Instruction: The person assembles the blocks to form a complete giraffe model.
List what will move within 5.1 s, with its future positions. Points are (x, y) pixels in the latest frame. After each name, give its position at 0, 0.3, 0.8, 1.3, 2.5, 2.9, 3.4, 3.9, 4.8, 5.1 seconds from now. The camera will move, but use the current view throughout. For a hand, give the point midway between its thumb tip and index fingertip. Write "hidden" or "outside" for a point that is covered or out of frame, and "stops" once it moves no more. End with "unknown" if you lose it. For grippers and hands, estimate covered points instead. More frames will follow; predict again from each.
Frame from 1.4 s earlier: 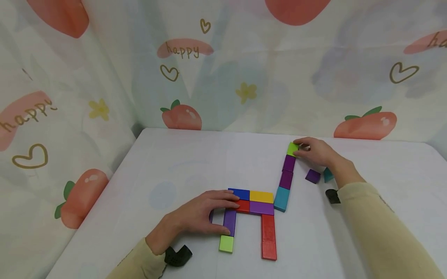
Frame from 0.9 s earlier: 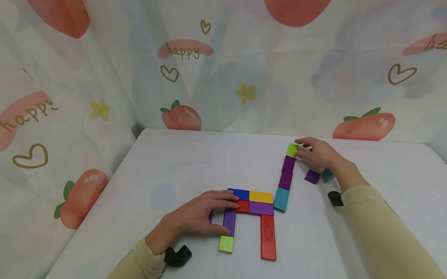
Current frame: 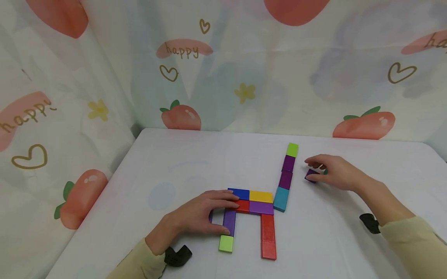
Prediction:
small dark purple square block: (312, 175) (311, 175) (311, 173) (307, 155) (300, 140) stops
right hand: (313, 170) (315, 174) (314, 173) (312, 155) (305, 139) (303, 139) (305, 139) (305, 140) (326, 140) (330, 149)

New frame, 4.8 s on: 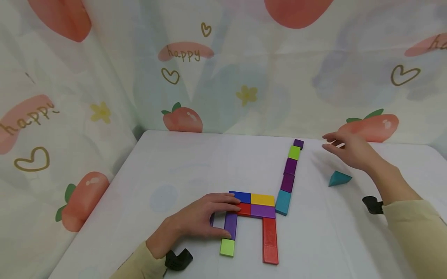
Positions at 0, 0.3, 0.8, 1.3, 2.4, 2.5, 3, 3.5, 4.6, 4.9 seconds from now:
teal triangular block: (339, 178) (339, 178) (339, 178) (339, 179) (326, 161) (324, 157) (316, 148) stops
right hand: (328, 143) (333, 152) (343, 168) (343, 179) (331, 160) (329, 158) (321, 148) (319, 146) (324, 144) (327, 147)

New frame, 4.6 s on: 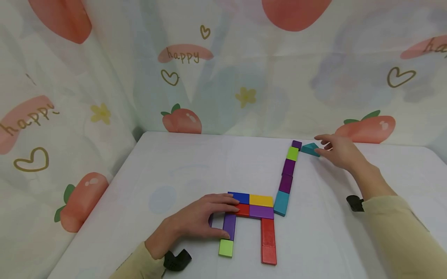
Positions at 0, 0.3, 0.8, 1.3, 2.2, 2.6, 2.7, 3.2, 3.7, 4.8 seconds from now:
purple rectangular block: (211, 221) (211, 221) (211, 221) (207, 217) (206, 214) (206, 212) (207, 212) (206, 211) (211, 205) (215, 201)
right hand: (322, 145) (325, 148) (324, 159) (301, 181) (275, 217) stops

